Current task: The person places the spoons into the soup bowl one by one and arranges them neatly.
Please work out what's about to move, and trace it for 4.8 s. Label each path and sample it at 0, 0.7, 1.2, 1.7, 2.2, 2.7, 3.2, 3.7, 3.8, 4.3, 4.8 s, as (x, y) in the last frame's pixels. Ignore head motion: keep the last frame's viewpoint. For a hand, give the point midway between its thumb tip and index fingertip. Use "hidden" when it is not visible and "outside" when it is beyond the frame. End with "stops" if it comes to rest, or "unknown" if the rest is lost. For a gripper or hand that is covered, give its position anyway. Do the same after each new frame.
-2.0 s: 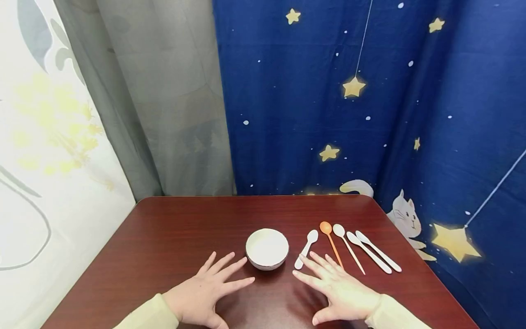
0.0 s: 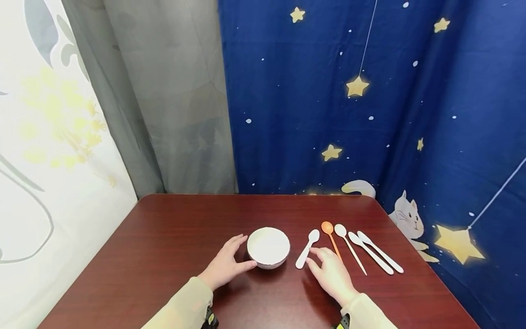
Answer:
right hand: (303, 256) (309, 251) (307, 248) (301, 247) (302, 253) (307, 252) (309, 254) (309, 255) (308, 255) (310, 252) (316, 243)

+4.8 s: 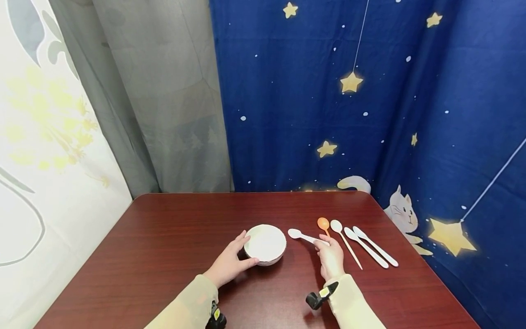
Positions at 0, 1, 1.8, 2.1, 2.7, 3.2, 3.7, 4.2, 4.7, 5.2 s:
white plastic spoon: (307, 239) (313, 238) (312, 222) (301, 218) (282, 223) (272, 229) (266, 231) stops
right hand: (312, 239) (322, 229) (322, 212) (310, 207) (287, 209) (272, 211) (263, 213) (258, 214) (258, 214) (260, 217)

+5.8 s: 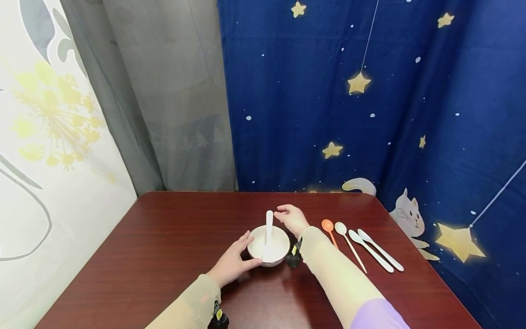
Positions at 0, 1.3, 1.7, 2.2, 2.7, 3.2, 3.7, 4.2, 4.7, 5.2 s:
right hand: (271, 212) (310, 214) (321, 222) (329, 233) (335, 242) (336, 249) (334, 250) (333, 252) (332, 254) (334, 257)

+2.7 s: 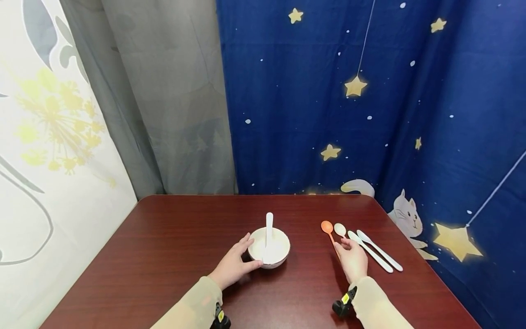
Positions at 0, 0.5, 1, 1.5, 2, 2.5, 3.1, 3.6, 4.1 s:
right hand: (335, 243) (335, 250) (333, 251) (333, 253) (332, 255) (333, 258) (335, 262) (333, 262) (329, 254)

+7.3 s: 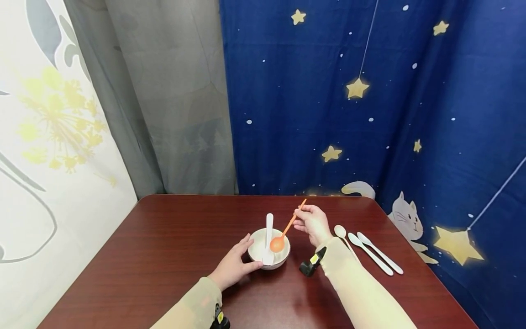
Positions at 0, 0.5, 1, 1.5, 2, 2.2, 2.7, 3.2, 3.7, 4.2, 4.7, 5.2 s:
orange long-handled spoon: (288, 226) (277, 233) (274, 237) (270, 239) stops
right hand: (291, 211) (276, 216) (272, 221) (267, 223) (266, 223) (268, 222) (281, 220) (297, 222) (309, 227) (324, 232) (339, 238) (349, 245)

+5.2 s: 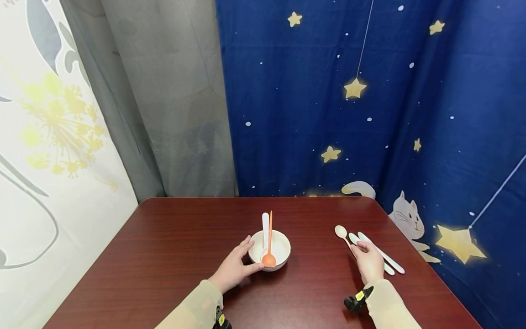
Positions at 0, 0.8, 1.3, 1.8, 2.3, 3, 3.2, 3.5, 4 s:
cream long-handled spoon: (350, 248) (350, 248) (352, 247) (351, 246) (348, 246) (342, 248) (339, 248) stops
right hand: (350, 245) (351, 253) (351, 255) (351, 257) (352, 257) (344, 255) (341, 254) (343, 253) (345, 250)

